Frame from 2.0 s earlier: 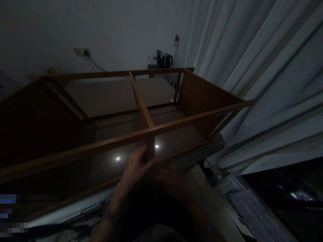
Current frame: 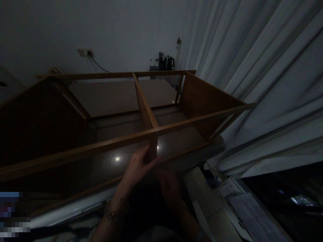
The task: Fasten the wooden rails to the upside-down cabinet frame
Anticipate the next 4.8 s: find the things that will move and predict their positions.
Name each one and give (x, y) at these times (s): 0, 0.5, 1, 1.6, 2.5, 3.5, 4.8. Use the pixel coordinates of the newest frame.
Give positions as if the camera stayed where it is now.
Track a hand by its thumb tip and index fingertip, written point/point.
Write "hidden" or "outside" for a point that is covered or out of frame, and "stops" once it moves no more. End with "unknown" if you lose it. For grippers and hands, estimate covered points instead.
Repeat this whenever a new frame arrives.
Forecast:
small metal hex key: (156, 176) (156, 182) (155, 181) (154, 185) (155, 179) (155, 181) (156, 176)
right hand: (163, 177)/(157, 173) (159, 178)/(162, 183) (158, 180)/(156, 175) (155, 185)/(154, 178) (160, 181)/(156, 171) (160, 183)/(152, 178) (161, 180)/(156, 171)

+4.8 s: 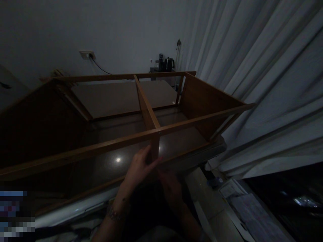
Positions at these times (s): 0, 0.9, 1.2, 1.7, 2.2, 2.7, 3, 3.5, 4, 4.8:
small metal hex key: (157, 176) (155, 187) (156, 189) (158, 178) (157, 185) (157, 183) (156, 183) (156, 187) (159, 176) (156, 181)
right hand: (163, 180)/(157, 171) (161, 183)/(153, 180) (157, 186)/(156, 182) (161, 177)/(155, 177) (162, 180)/(162, 181) (158, 180)/(159, 181) (158, 184)/(153, 182) (157, 185)/(154, 182) (163, 178)/(158, 172) (163, 180)/(154, 177)

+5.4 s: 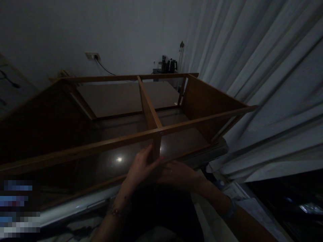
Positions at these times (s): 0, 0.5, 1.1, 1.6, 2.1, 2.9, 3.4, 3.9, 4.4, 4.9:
small metal hex key: (156, 191) (156, 190) (156, 182) (157, 181) (155, 180) (159, 176) (158, 178) (158, 179) (157, 180) (160, 176)
right hand: (164, 181)/(156, 182) (158, 186)/(158, 182) (152, 184)/(152, 177) (152, 183)/(152, 170) (155, 183)/(152, 177) (165, 177)/(161, 173) (162, 180)/(156, 175) (160, 181)/(156, 176) (158, 180)/(158, 176) (164, 179)/(161, 173)

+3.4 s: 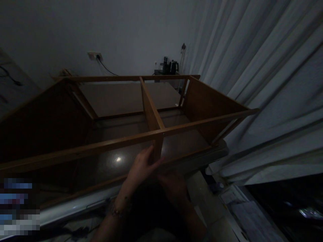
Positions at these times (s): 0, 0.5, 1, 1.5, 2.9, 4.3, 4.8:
left hand: (163, 158)/(158, 153) (162, 158)/(158, 153) (162, 158)/(158, 154) (163, 158)/(159, 153) (162, 157)/(158, 155) (163, 158)/(158, 154) (165, 170)/(157, 154)
right hand: (162, 181)/(156, 176) (161, 182)/(156, 177) (158, 181)/(158, 177) (164, 180)/(161, 174) (163, 183)/(157, 177) (157, 190)/(156, 189) (164, 186)/(163, 187)

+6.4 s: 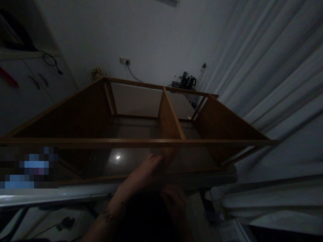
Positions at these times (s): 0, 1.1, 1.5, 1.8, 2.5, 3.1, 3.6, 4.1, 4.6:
left hand: (160, 174)/(165, 164) (159, 176)/(164, 159) stops
right hand: (164, 192)/(162, 193) (168, 190)/(163, 190) (164, 190)/(161, 190) (169, 188)/(163, 189) (167, 190)/(165, 194) (165, 191)/(164, 186) (166, 195)/(163, 185) (163, 194)/(159, 191) (159, 192)/(158, 190)

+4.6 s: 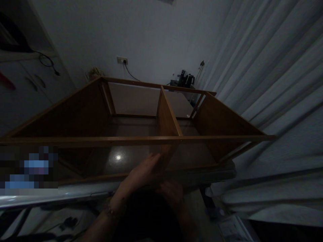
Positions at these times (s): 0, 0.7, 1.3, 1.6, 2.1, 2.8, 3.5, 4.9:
small metal hex key: (160, 186) (160, 184) (158, 183) (158, 182) (158, 183) (162, 177) (161, 185) (161, 182)

